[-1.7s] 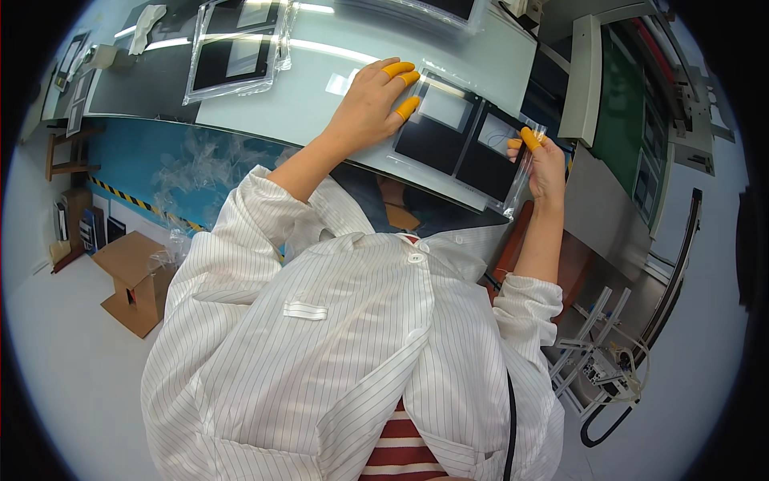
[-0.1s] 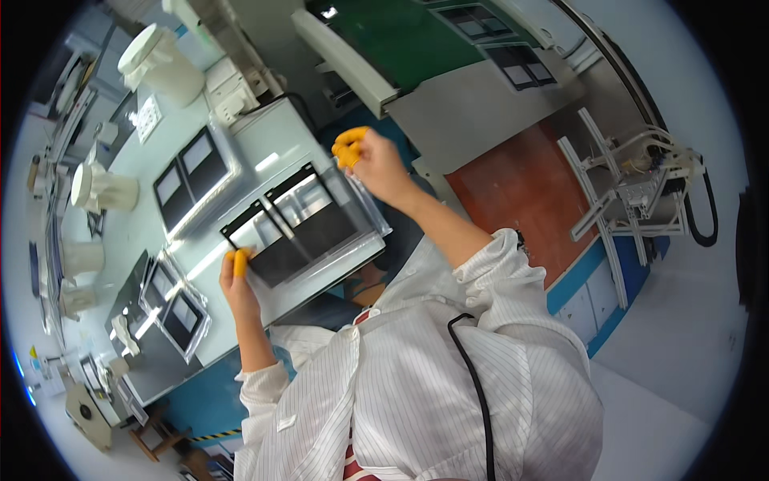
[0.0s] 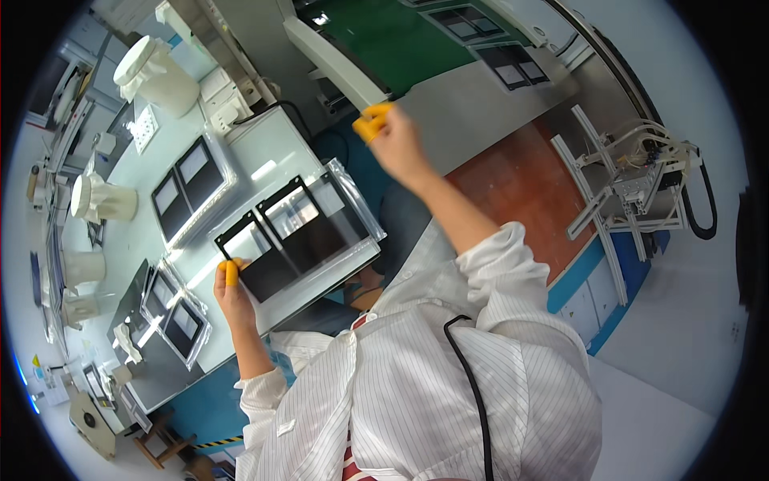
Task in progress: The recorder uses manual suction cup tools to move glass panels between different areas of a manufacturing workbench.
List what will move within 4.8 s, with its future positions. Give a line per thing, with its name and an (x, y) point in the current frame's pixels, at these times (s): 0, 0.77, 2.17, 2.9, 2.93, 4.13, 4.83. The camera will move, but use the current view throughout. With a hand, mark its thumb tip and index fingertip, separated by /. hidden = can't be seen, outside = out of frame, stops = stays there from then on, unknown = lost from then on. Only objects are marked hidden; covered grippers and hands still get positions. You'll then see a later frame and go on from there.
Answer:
black two-window panel in clear film: (280, 239) (271, 255) (294, 265) hidden hidden hidden hidden
black two-window panel in clear film: (512, 65) (498, 77) (314, 218) (304, 233) (304, 233) (311, 228) (311, 228)
black two-window panel in clear film: (465, 22) (465, 22) (465, 22) (465, 22) (465, 22) (498, 97) (463, 126)
left hand: (231, 269)/(237, 258) (224, 270)/(230, 263) (252, 262)/(252, 246) (278, 260)/(259, 240) (277, 260)/(258, 242) (268, 261)/(255, 245) (272, 256)/(255, 240)
right hand: (363, 127)/(369, 112) (502, 103)/(508, 99) (368, 145)/(362, 123) (347, 161)/(333, 144) (347, 163)/(333, 146) (496, 135)/(499, 130) (489, 142)/(489, 139)

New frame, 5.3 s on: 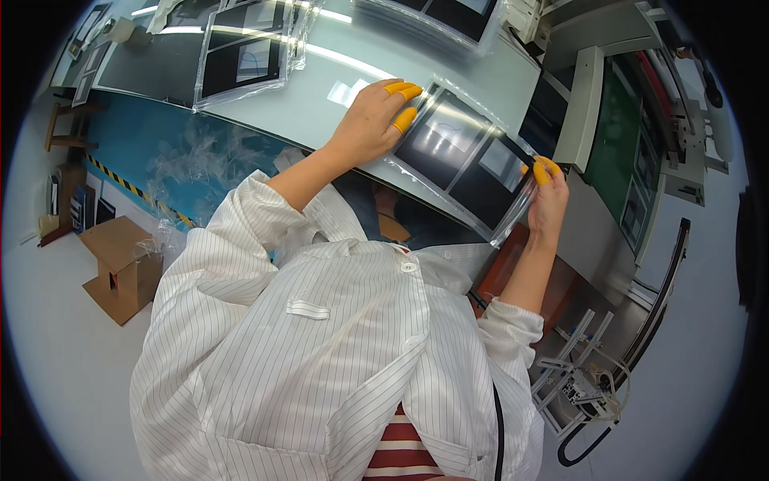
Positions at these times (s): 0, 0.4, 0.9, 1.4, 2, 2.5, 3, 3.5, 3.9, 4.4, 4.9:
black two-window panel in clear film: (633, 214) (633, 214) (633, 214) (633, 214) (608, 248) (587, 252) (500, 176) (462, 153) stops
left hand: (407, 115)/(415, 91) (414, 128)/(419, 96) (402, 116)/(417, 94) (389, 112)/(405, 94) (400, 116)/(412, 96) (412, 120)/(420, 95) (402, 113)/(413, 92) (408, 120)/(417, 96) (407, 120)/(417, 95) (390, 118)/(403, 92) (388, 119)/(403, 92)
right hand: (540, 166)/(538, 156) (527, 158)/(534, 151) (597, 217)/(609, 224) (607, 234)/(615, 246) (587, 255)/(588, 258) (571, 285)/(567, 282) (576, 208)/(573, 197) (526, 149)/(520, 143) (553, 172)/(562, 167) (609, 229)/(617, 238) (616, 225)/(620, 226)

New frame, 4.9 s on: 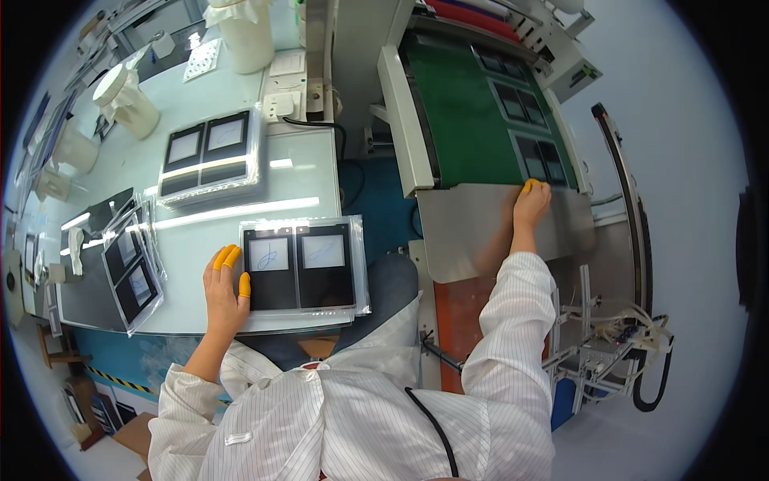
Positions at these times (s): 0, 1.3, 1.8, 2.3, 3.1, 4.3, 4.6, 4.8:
black two-window panel in clear film: (540, 160) (375, 240) (300, 276) (292, 273) (299, 266) stops
black two-window panel in clear film: (519, 105) (519, 105) (519, 105) (519, 105) (519, 105) (503, 223) (512, 231) (486, 210)
left hand: (239, 278)/(233, 252) (251, 270)/(241, 252) (248, 269)/(242, 249) (257, 275)/(244, 248) (249, 275)/(237, 249) (256, 275)/(240, 250) (269, 272)/(251, 248) (265, 273)/(248, 249)
right hand: (529, 186)/(534, 182) (513, 246)/(523, 233) (381, 210)/(380, 192) (365, 220)/(362, 198) (511, 201)/(527, 198) (506, 262)/(502, 272) (514, 252)/(509, 253) (509, 242)/(506, 234)

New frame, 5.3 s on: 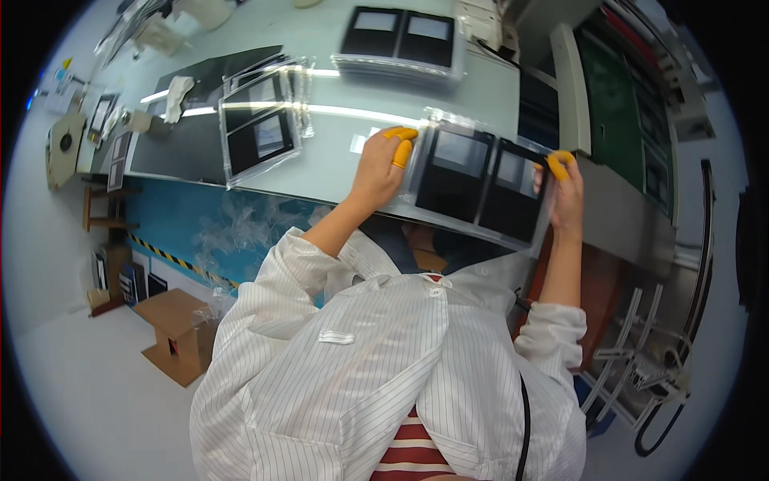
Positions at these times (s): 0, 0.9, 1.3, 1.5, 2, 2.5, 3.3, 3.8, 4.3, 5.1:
black two-window panel in clear film: (483, 183) (463, 171) (463, 171) (463, 171) (463, 171) (463, 171) (463, 171) hidden hidden hidden
black two-window panel in clear film: (656, 178) (656, 178) (656, 178) (679, 216) (660, 227) (622, 234) (500, 196) (471, 178) stops
black two-window panel in clear film: (659, 164) (659, 164) (659, 164) (659, 164) (659, 164) (659, 164) (659, 164) (659, 164) (659, 164) (651, 222)
left hand: (409, 153)/(413, 137) (414, 167)/(413, 137) (407, 163)/(408, 136) (404, 165)/(405, 137) (418, 164)/(417, 135) (420, 166)/(416, 137) (416, 152)/(415, 135) (425, 161)/(420, 134) (418, 165)/(415, 137) (409, 164)/(405, 136)
right hand: (558, 161)/(550, 155) (555, 165)/(562, 156) (626, 201)/(636, 208) (636, 210)/(645, 217) (632, 229)/(633, 232) (604, 259)/(600, 264) (582, 188)/(576, 181) (540, 160)/(534, 156) (592, 173)/(602, 172) (633, 225)/(636, 226)

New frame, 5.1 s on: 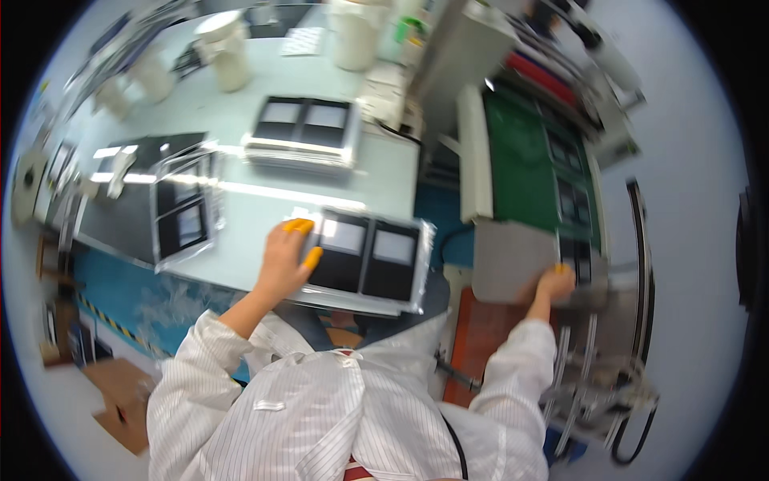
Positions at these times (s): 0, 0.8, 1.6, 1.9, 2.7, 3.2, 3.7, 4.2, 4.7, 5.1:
black two-window panel in clear film: (574, 260) (531, 269) (388, 255) (373, 257) (370, 255) (370, 255) (370, 255) (370, 255) hidden hidden
black two-window panel in clear film: (573, 202) (573, 202) (573, 202) (573, 202) (573, 202) (584, 272) (545, 281) (513, 263) (372, 263) (367, 260)
right hand: (557, 267)/(559, 267) (526, 302)/(520, 308) (455, 234)/(449, 228) (432, 231)/(432, 227) (556, 254)/(567, 257) (547, 273)/(553, 271) (540, 303)/(543, 320) (536, 292)/(537, 284) (449, 232)/(440, 226) (447, 231)/(450, 221)

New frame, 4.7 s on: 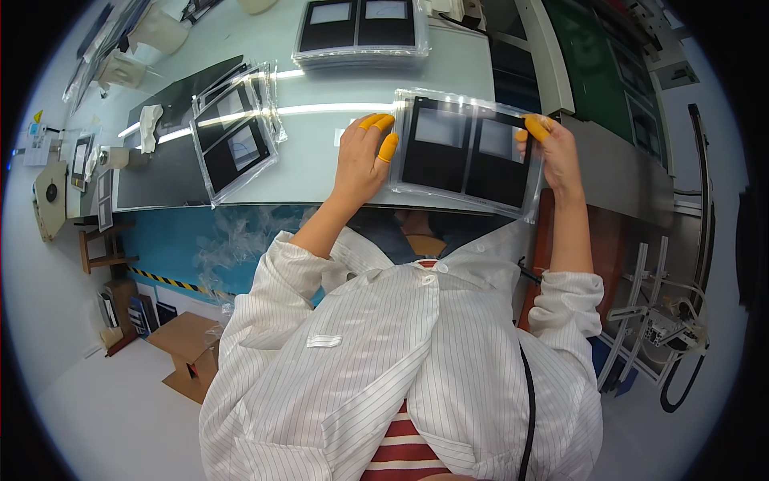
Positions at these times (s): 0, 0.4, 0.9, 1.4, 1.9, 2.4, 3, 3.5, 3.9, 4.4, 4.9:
black two-window panel in clear film: (643, 124) (643, 124) (643, 124) (656, 164) (631, 181) (627, 183) (470, 147) (456, 152) stops
black two-window panel in clear film: (631, 70) (631, 70) (631, 70) (631, 70) (631, 70) (631, 70) (631, 70) (631, 70) (631, 70) (631, 70) (651, 171)
right hand: (534, 123)/(523, 118) (527, 126)/(528, 115) (613, 156)/(628, 160) (630, 173)/(636, 174) (598, 211)/(605, 209) (605, 205)/(606, 199) (552, 126)/(547, 120) (518, 121)/(518, 117) (592, 137)/(602, 133) (623, 154)/(636, 162) (628, 176)/(631, 177)

